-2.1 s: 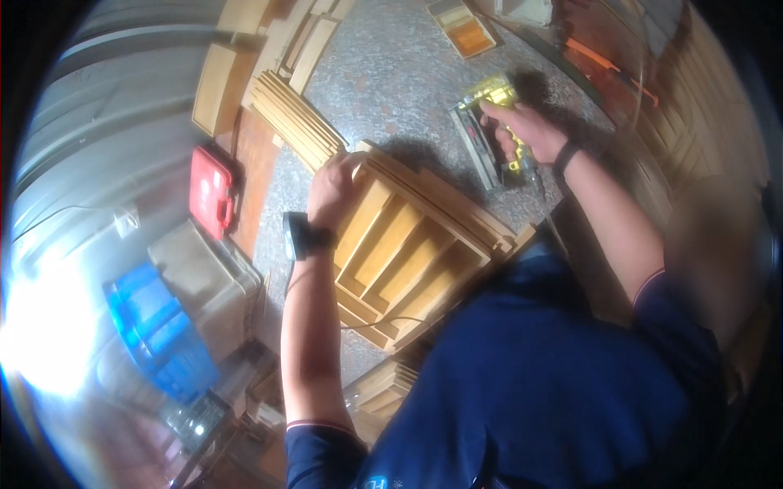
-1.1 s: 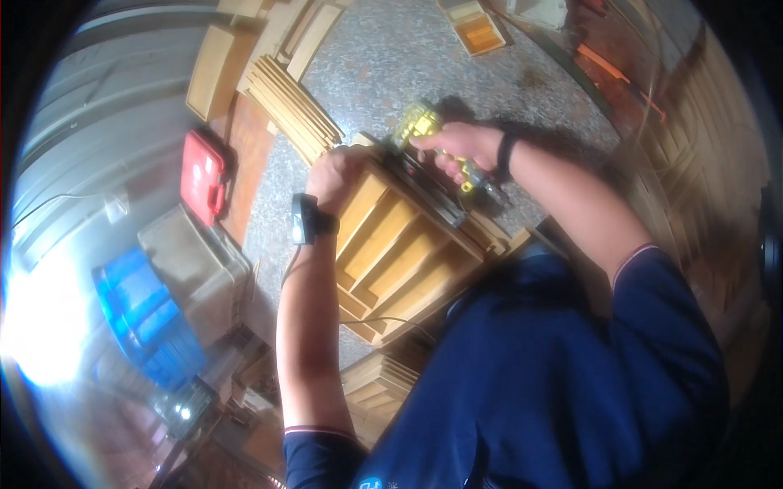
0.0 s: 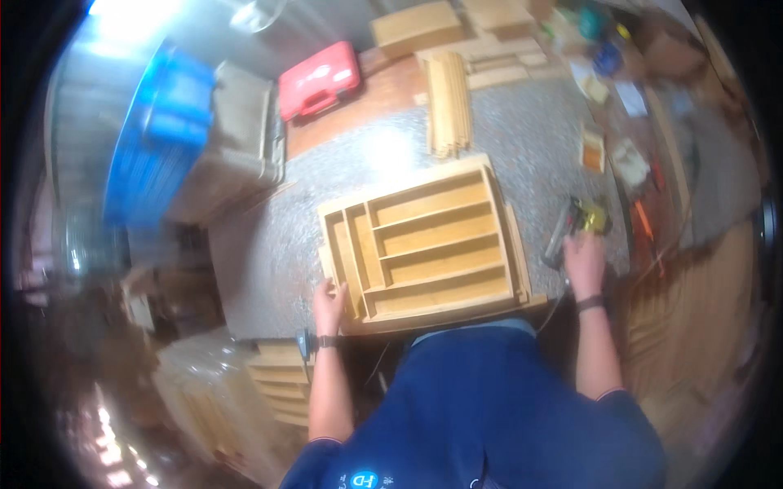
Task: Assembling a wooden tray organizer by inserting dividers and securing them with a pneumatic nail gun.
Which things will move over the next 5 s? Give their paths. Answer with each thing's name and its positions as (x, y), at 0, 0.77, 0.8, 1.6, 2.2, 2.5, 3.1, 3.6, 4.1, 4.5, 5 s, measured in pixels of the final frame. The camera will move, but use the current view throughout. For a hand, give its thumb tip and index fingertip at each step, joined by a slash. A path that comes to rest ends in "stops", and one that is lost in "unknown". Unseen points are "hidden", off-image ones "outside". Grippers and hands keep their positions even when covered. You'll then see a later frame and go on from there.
wooden divided tray: (418, 248) (333, 366) (329, 371) (294, 405) (296, 391) (298, 380) hidden hidden hidden hidden hidden
left hand: (345, 281)/(330, 275) (318, 369)/(311, 366) (313, 376)/(308, 374) (259, 417)/(258, 414) (260, 405)/(259, 402) (261, 393)/(259, 390) (467, 397)/(470, 388) (598, 357)/(596, 350) (655, 344)/(652, 336) (679, 379)/(676, 371) (679, 366)/(676, 355)
right hand: (568, 242)/(579, 238) (467, 272)/(473, 269) (455, 281)/(461, 278) (327, 418)/(331, 412) (325, 409)/(333, 403) (333, 401)/(340, 395) (571, 375)/(570, 370) (607, 427)/(602, 428) (655, 438)/(647, 434) (650, 419)/(646, 418) (651, 424)/(647, 424)

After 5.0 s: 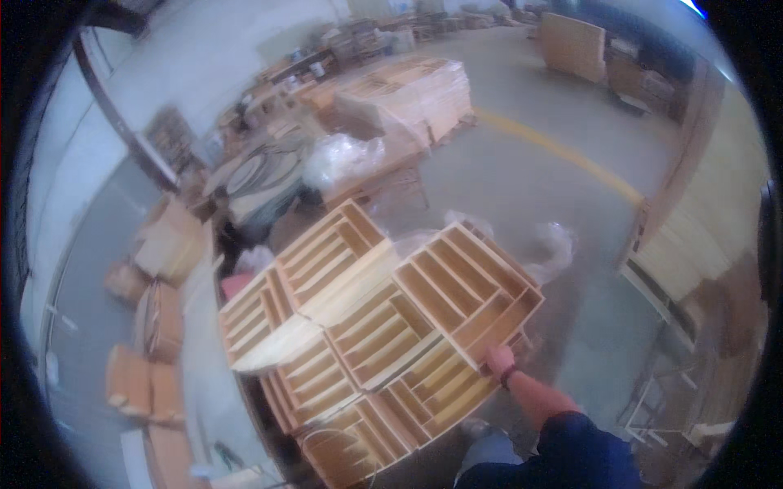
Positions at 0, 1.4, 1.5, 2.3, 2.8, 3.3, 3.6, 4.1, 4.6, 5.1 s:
wooden divided tray: (467, 291) hidden hidden outside hidden outside stops
right hand: (484, 359)/(486, 362) outside outside outside outside outside outside outside outside outside

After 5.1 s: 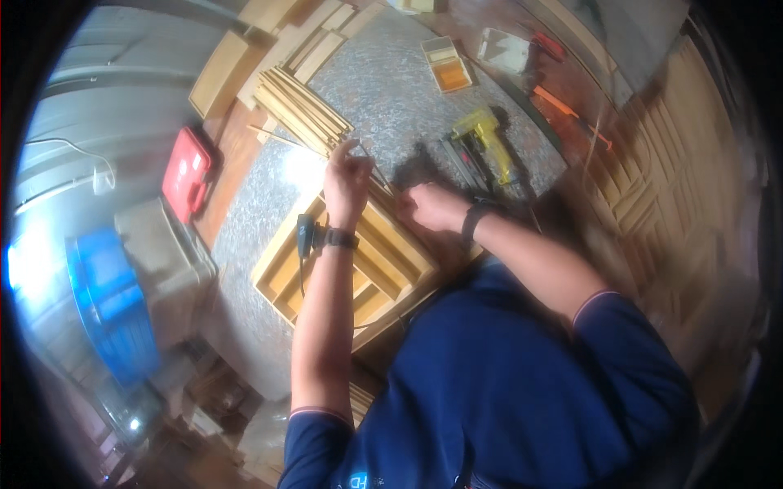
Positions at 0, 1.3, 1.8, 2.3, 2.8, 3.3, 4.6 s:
yellow pneumatic nail gun: (481, 147) (465, 151) (469, 239) (472, 245) (479, 187) (400, 162) (454, 227)
thin wooden strip: (384, 186) (389, 208) (387, 206) (387, 206) (387, 200) (387, 202) (383, 207)
left hand: (371, 164)/(356, 140) (403, 243)/(411, 236) (402, 243)/(413, 236) (404, 242)/(412, 237) (397, 225)/(400, 209) (338, 174)/(343, 167) (335, 178)/(338, 172)
right hand: (404, 214)/(403, 207) (472, 153)/(480, 148) (461, 225)/(471, 235) (465, 235)/(474, 247) (474, 161)/(476, 180) (385, 144)/(395, 161) (448, 218)/(460, 230)

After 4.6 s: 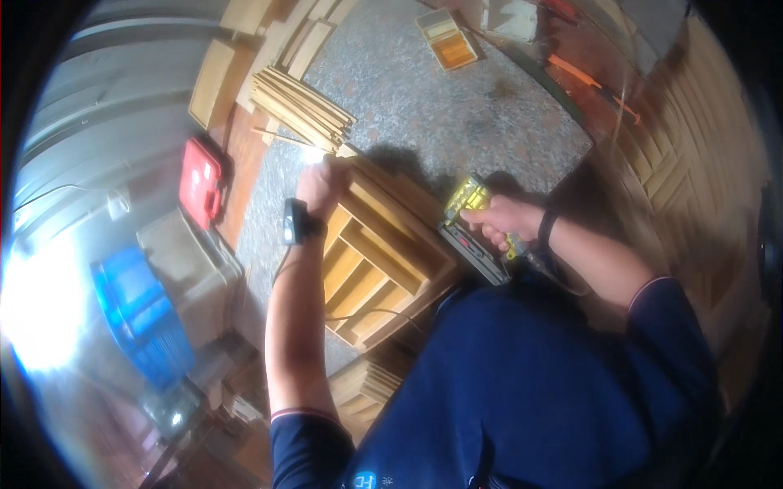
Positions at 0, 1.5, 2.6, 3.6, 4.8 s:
yellow pneumatic nail gun: (472, 222) (514, 159) (514, 159) (507, 166) (488, 242)
thin wooden strip: hidden (324, 108) (407, 205) (409, 211) (401, 206)
left hand: (345, 177)/(349, 170) (322, 314)/(320, 319) (370, 160)/(349, 150) (429, 248)/(432, 242) (433, 256)/(430, 245)
right hand: (464, 215)/(479, 227) (363, 122)/(362, 118) (457, 246)/(455, 241) (521, 165)/(536, 151) (480, 236)/(491, 244)

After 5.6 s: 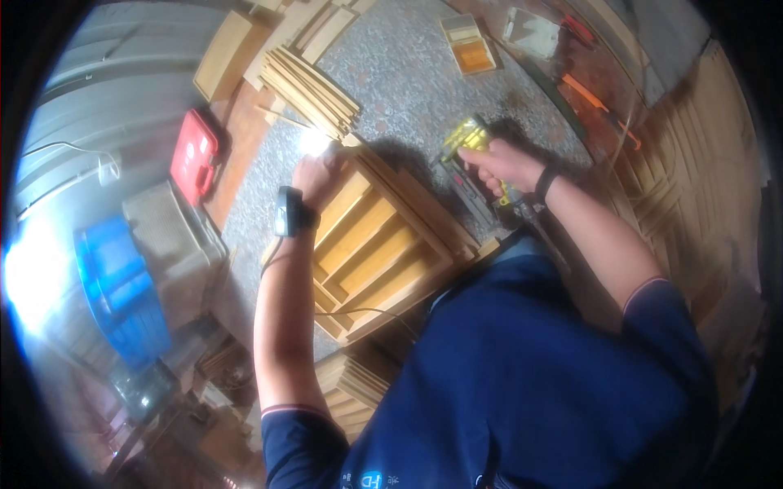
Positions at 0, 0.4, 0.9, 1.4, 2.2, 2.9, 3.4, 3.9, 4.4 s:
yellow pneumatic nail gun: (471, 165) (412, 147) (435, 177) (477, 223) (514, 155) stops
wooden divided tray: (363, 247) (363, 239) (356, 239) (369, 243) (334, 281) (334, 394) (361, 454) (349, 430) (350, 419)
left hand: (348, 167)/(354, 152) (350, 159)/(356, 152) (348, 161)/(353, 155) (352, 158)/(355, 153) (329, 315)/(323, 317) (337, 402)/(332, 400) (364, 452)/(364, 451) (342, 431)/(340, 429) (337, 425)/(336, 422)
right hand: (462, 154)/(476, 168) (393, 135)/(408, 149) (416, 166)/(434, 178) (467, 215)/(481, 227) (414, 239)/(423, 215) (403, 297)/(407, 292) (384, 427)/(391, 420) (381, 426)/(387, 421) (378, 419)/(385, 416)

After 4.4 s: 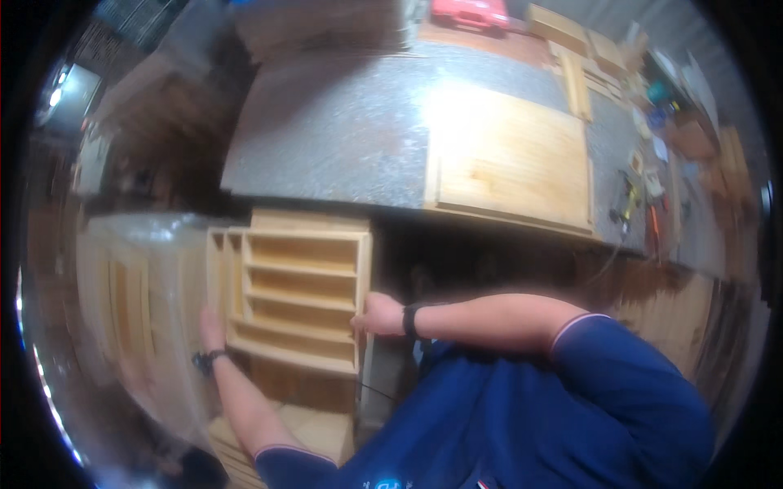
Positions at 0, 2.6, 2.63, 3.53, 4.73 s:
wooden divided tray: (291, 297) (283, 260) stops
wooden divided tray: hidden (682, 268) (679, 257) (547, 132) (581, 119)
left hand: (213, 309)/(212, 305) (581, 177)/(570, 170) (584, 163)/(572, 158) (459, 107)/(451, 110) (563, 96)/(557, 84)
right hand: (354, 323)/(365, 326) (666, 311)/(665, 307) (663, 304)/(662, 300) (558, 180)/(549, 185) (583, 87)/(579, 91)

